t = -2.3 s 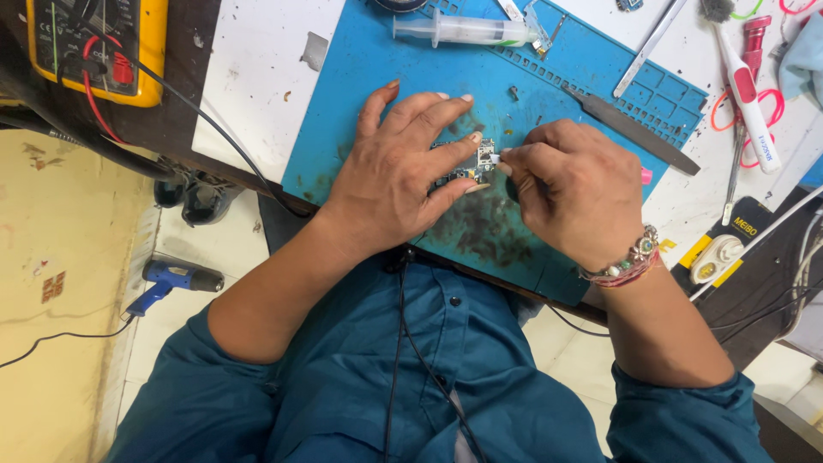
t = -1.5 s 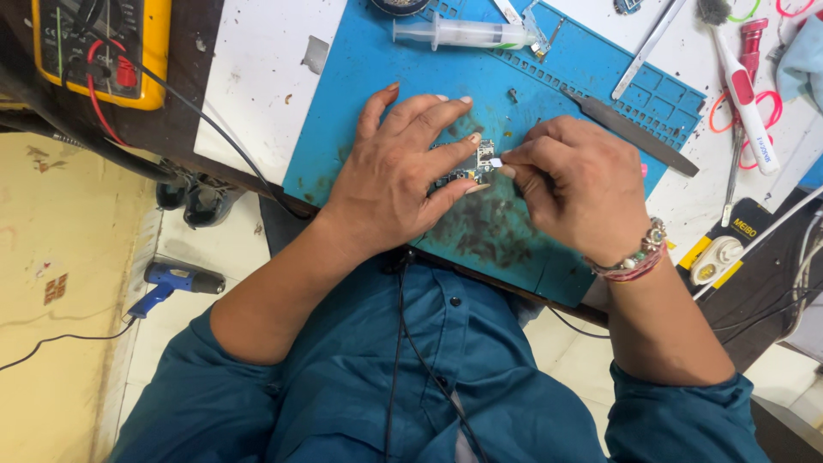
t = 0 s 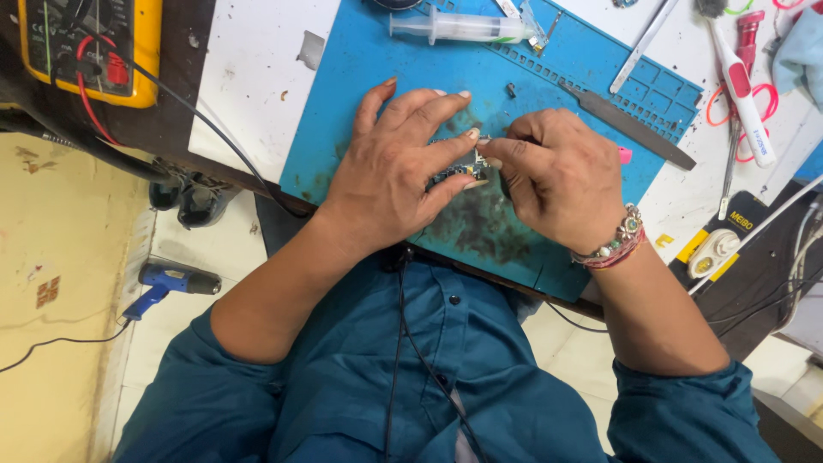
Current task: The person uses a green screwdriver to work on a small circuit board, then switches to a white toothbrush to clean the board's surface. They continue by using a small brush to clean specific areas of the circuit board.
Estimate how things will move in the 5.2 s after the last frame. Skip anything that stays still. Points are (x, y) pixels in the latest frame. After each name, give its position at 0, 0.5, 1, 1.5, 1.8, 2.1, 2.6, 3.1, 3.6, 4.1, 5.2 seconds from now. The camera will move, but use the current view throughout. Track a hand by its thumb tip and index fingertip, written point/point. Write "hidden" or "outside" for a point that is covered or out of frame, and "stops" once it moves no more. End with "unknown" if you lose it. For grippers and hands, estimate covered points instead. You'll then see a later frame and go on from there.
pink utility knife: (559, 154) (628, 92) (695, 119) (619, 133) (575, 141) (560, 152) (556, 144) (555, 148) (559, 151) stops
right hand: (509, 160)/(487, 148) (604, 86)/(602, 64) (632, 85)/(621, 65) (712, 49)/(706, 45) (539, 141)/(541, 139) (505, 153)/(500, 148) (501, 151)/(497, 147) (506, 156)/(492, 152) (505, 160)/(494, 155) (510, 157)/(498, 152) (512, 158)/(502, 153)

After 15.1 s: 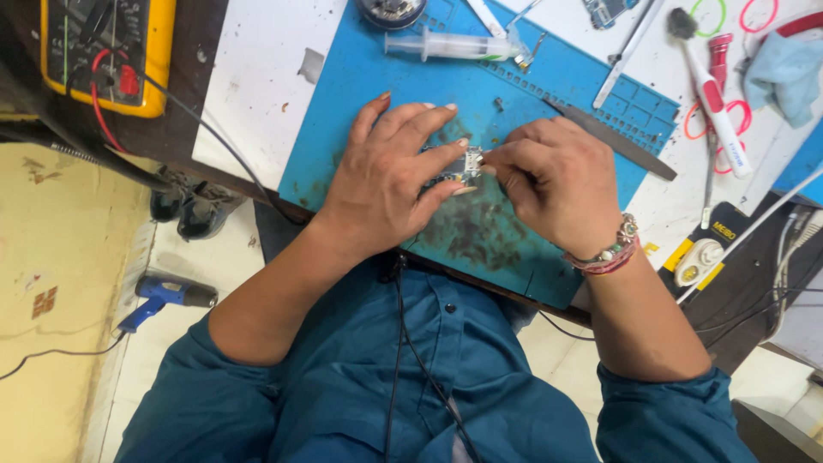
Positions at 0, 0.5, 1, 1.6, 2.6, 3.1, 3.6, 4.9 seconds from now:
small circuit board: (459, 167) (453, 148) stops
pink utility knife: (549, 161) (542, 145) (541, 147) (549, 147) (550, 154) (544, 158) (544, 159) (550, 156)
left hand: (460, 188)/(462, 143) (456, 173)/(458, 127) (455, 174)/(458, 127) (457, 174)/(462, 129) stops
right hand: (498, 166)/(492, 162) (484, 150)/(485, 144) (496, 151)/(482, 146) (505, 151)/(489, 140) (510, 158)/(492, 149) (506, 160)/(487, 150) (508, 164)/(484, 154) (516, 162)/(495, 151)

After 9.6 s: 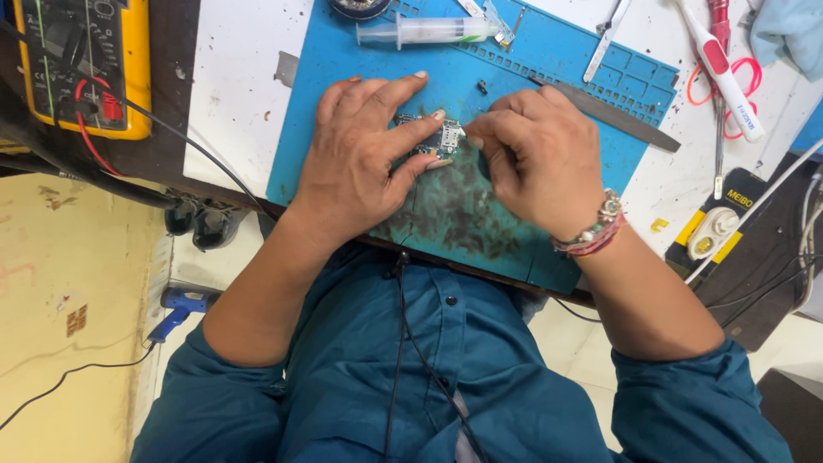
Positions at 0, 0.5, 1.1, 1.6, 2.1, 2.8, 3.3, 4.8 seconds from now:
pink utility knife: (530, 134) (528, 132) (527, 131) (553, 124) (616, 116) stops
white and pink toothbrush: (719, 62) (719, 62) (719, 62) (719, 62) (705, 52) (550, 127) (531, 143) (563, 154)
right hand: (490, 142)/(473, 136) (480, 136)/(468, 133) (485, 134)/(471, 128) (514, 123)/(506, 118) (695, 47)/(703, 27) (495, 133)/(486, 117) (480, 149)/(458, 139) (492, 163)/(479, 155)

